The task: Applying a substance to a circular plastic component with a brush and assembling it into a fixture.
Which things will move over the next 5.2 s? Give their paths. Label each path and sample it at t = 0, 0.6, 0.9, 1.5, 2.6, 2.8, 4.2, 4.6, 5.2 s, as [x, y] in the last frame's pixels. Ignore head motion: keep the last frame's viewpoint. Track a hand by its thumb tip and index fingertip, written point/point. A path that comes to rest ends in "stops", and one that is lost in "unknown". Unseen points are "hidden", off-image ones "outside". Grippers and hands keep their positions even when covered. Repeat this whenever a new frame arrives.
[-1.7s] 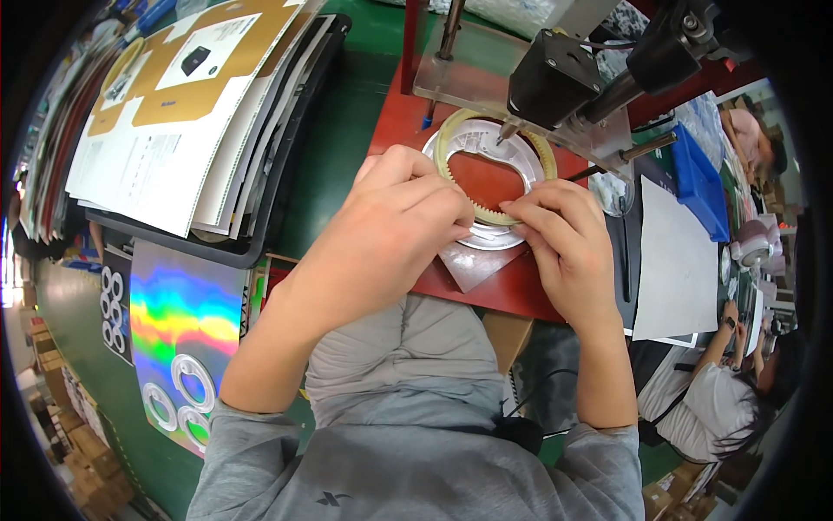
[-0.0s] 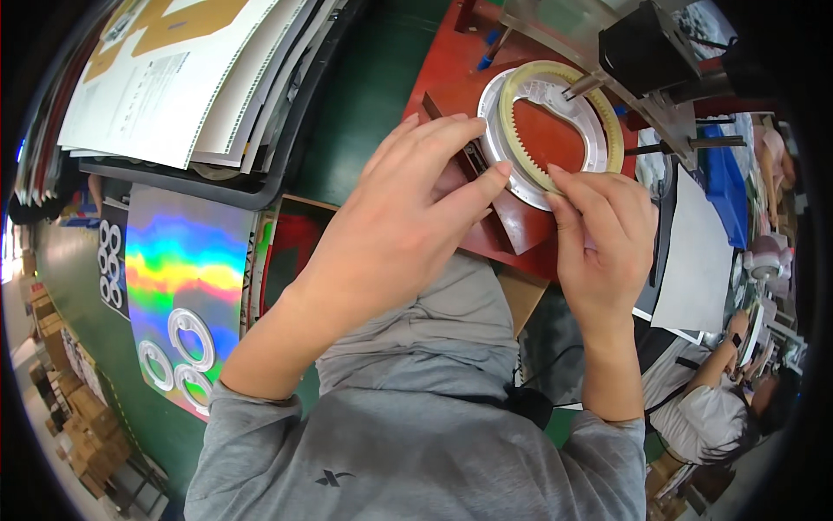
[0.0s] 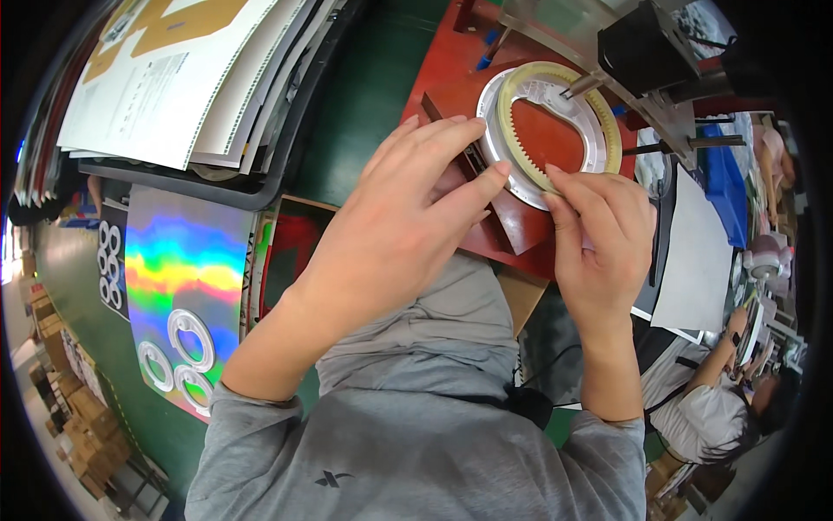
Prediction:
yellowish toothed ring: [560, 130] [542, 136] [548, 137] [543, 152] [547, 146] [495, 121] [709, 279] hidden hidden
white plastic ring housing: [541, 139] [541, 139] [541, 139] [541, 139] [562, 153] [512, 130] [705, 279] hidden hidden
white plastic ring housing: [190, 339] [190, 339] [190, 339] [190, 339] [190, 339] [190, 339] [190, 339] [190, 339] [198, 306]
left hand: [463, 211]/[498, 171] [489, 142]/[493, 108] [501, 115]/[517, 97] [506, 116]/[519, 105] [525, 130]/[530, 98] [498, 106]/[494, 72] [450, 322]/[456, 308] [245, 276]/[249, 277] [216, 321]/[210, 314]
right hand: [554, 200]/[556, 173] [539, 202]/[543, 178] [539, 208]/[542, 176] [560, 136]/[585, 95] unknown

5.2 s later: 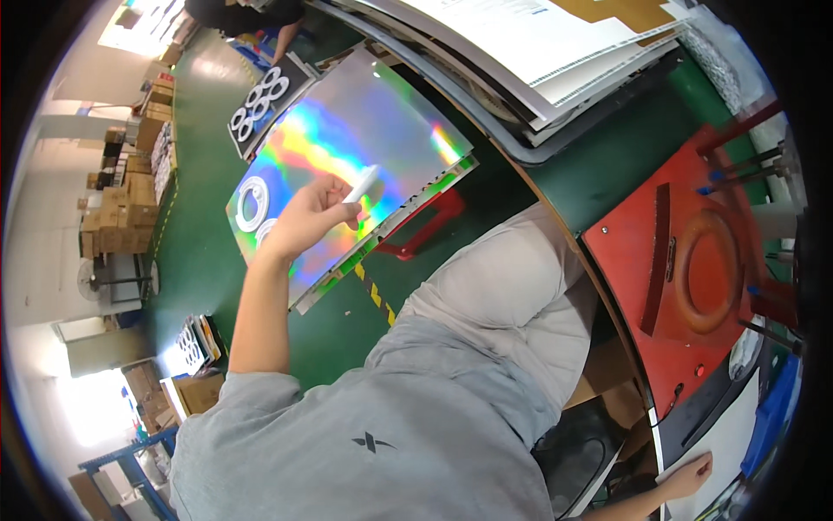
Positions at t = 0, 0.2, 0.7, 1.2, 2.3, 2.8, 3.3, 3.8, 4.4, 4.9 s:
white plastic ring housing: [361, 185] [484, 206] [715, 277] [714, 263] [709, 271] stops
yellowish toothed ring: outside outside outside outside outside outside outside outside [536, 174] [571, 376]
gold and white printed cardboard sheet: [547, 29] [547, 29] [547, 29] [547, 29] [547, 29] [547, 29] [547, 29] outside [691, 332] [547, 505]
left hand: [356, 210]/[351, 201] [408, 207]/[449, 170] [679, 328]/[720, 328] [693, 222]/[713, 189] outside outside outside outside [549, 62]/[571, 38] [610, 341]/[625, 326]
right hand: [710, 456]/[710, 456] [708, 456]/[708, 457] [703, 457]/[702, 456] [703, 456]/[701, 457] [701, 455]/[701, 454] [710, 476]/[715, 471] [625, 59]/[646, 70] outside outside outside

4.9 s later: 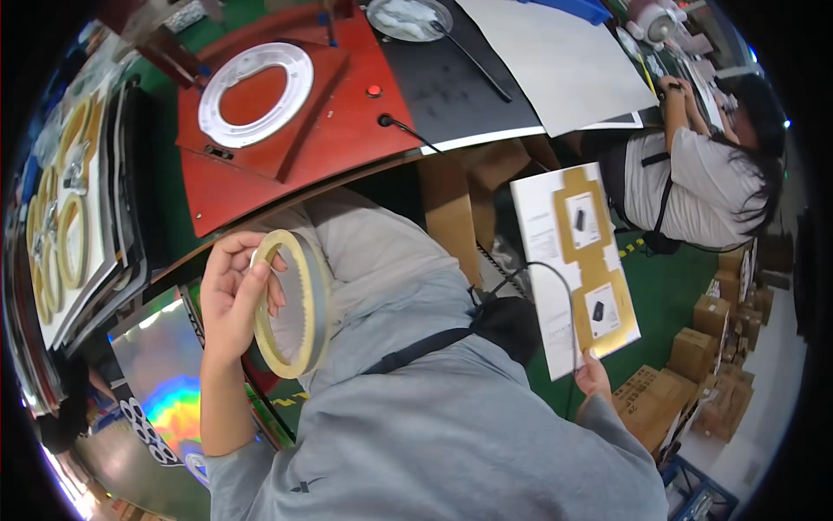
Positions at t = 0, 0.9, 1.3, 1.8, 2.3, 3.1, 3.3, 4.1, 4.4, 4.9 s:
yellowish toothed ring: [290, 303] [285, 263] [291, 241] [308, 216] [308, 217] [256, 251] [216, 220] [192, 255] [238, 261] [219, 247]
gold and white printed cardboard sheet: [575, 267] [521, 254] [480, 245] stops
black brush: [472, 61] [472, 61] [472, 61] [472, 61] [454, 59] [458, 62] [450, 80] [314, 166] [388, 230] [459, 55]
left hand: [260, 263]/[260, 239] [276, 296]/[245, 265] [275, 295]/[270, 260] [287, 274]/[270, 239] [279, 270]/[266, 241] [234, 270]/[227, 234] [207, 248]/[197, 208] [184, 264]/[167, 233] [239, 293]/[226, 268] [197, 296]/[184, 271]
right hand: [588, 348]/[583, 344] [339, 287]/[329, 240] [320, 264]/[334, 224] [365, 187]/[361, 150] [456, 69]/[465, 68] [478, 70]/[472, 74] [473, 93]/[456, 91] [380, 158]/[338, 131] [452, 188]/[408, 169] [485, 74]/[474, 68]

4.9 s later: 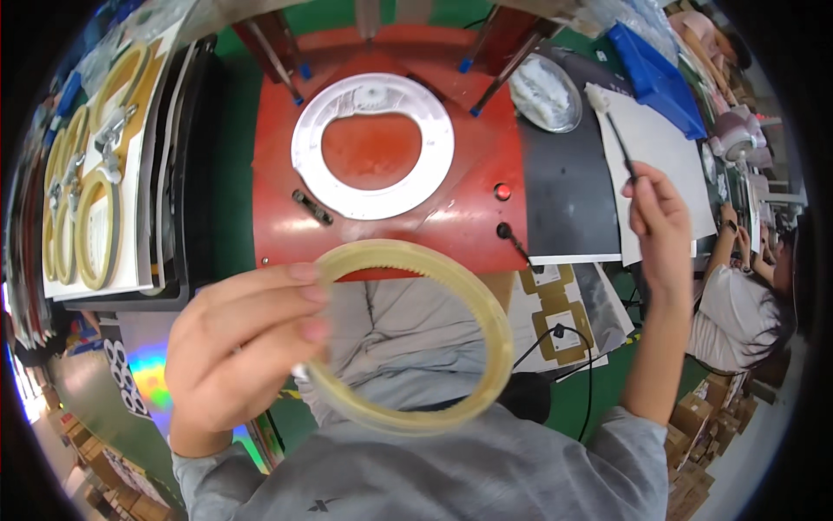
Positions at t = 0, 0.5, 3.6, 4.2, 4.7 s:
yellowish toothed ring: [406, 336] [352, 269] [379, 111] stops
black brush: [621, 146] [581, 151] [567, 160] stops
left hand: [314, 357]/[313, 333] [260, 307]/[243, 259] [290, 185]/[270, 152] [267, 201]/[257, 165] [272, 204]/[248, 167]
right hand: [641, 182]/[628, 166] [606, 175]/[605, 163] [653, 248]/[710, 147] [520, 242]/[520, 183] [473, 168]/[470, 151]

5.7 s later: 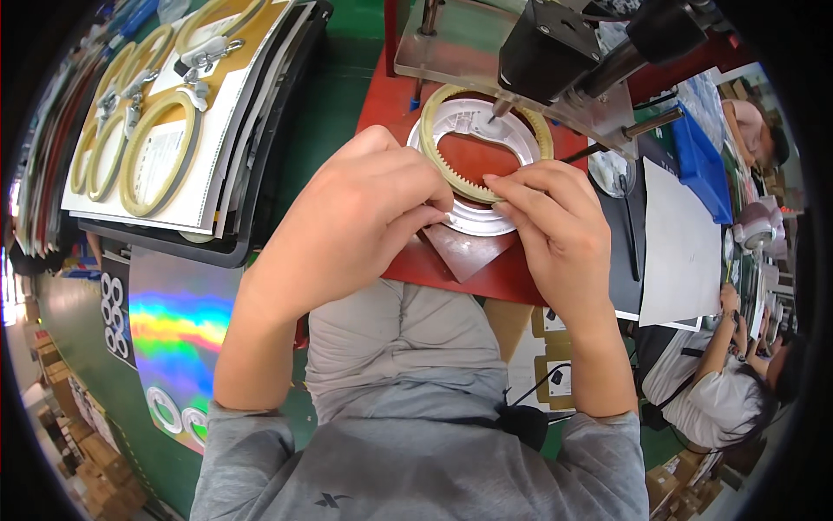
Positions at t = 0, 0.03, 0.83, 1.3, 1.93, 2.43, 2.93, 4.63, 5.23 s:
white plastic ring housing: [475, 168] [475, 168] [475, 168] [475, 168] [475, 168] [475, 168] [475, 168] [469, 266] [668, 252]
yellowish toothed ring: [487, 145] [487, 145] [490, 140] [495, 149] [485, 162] [486, 158] [481, 169] [487, 286] [675, 246]
left hand: [426, 215]/[434, 204] [426, 213]/[432, 203] [412, 248]/[435, 209] [410, 244]/[436, 207] [416, 187]/[416, 162] [425, 146]/[439, 125] [430, 150]/[446, 135] [429, 357]/[432, 307] [479, 347]/[488, 336]
right hand: [508, 210]/[500, 183] [507, 210]/[500, 182] [508, 207]/[506, 178] [499, 217]/[495, 193] [481, 228]/[476, 201] [483, 234]/[474, 201] [496, 166]/[524, 117] [779, 151]/[763, 115] [688, 274]/[675, 269]

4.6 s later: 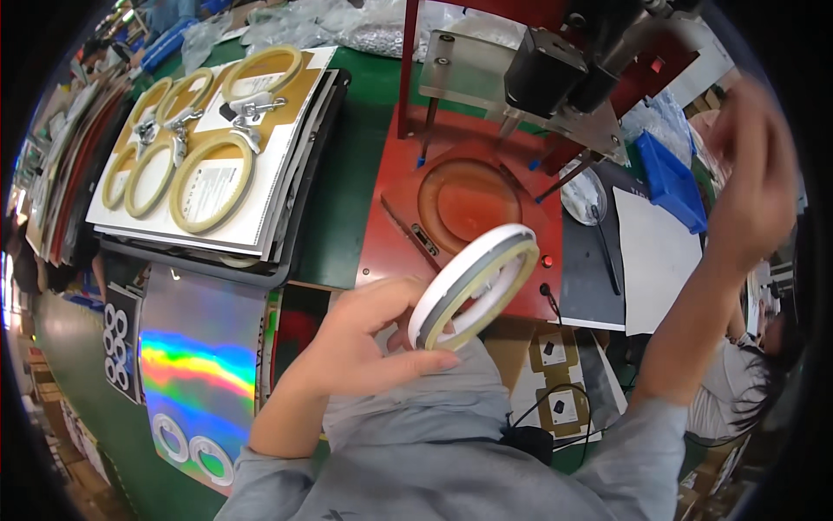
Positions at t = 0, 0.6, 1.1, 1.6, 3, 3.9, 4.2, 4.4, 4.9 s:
white plastic ring housing: [469, 281] [648, 267] hidden hidden [681, 273] stops
yellowish toothed ring: [483, 293] [656, 260] hidden hidden [685, 269] stops
white plastic ring housing: [214, 454] [214, 454] [214, 454] [213, 462] [472, 222] [469, 209] stops
yellowish toothed ring: [211, 182] [211, 182] [211, 182] [211, 182] [211, 182] [223, 206] [317, 257] [391, 300] [491, 326]
left hand: [441, 358]/[442, 315] [482, 361]/[488, 350] [264, 343]/[266, 343] [232, 427]/[198, 425] [486, 275]/[512, 239] [243, 170]/[255, 152] [286, 214]/[277, 195] [358, 272]/[335, 245] [420, 347]/[426, 317]
right hand: [697, 138]/[684, 116] [668, 282]/[656, 280] [658, 273]/[658, 270] [656, 262]/[659, 264] [653, 270]/[652, 272] [653, 269]/[652, 270] [670, 270]/[668, 267] [647, 275]/[639, 261] [501, 327]/[508, 309]

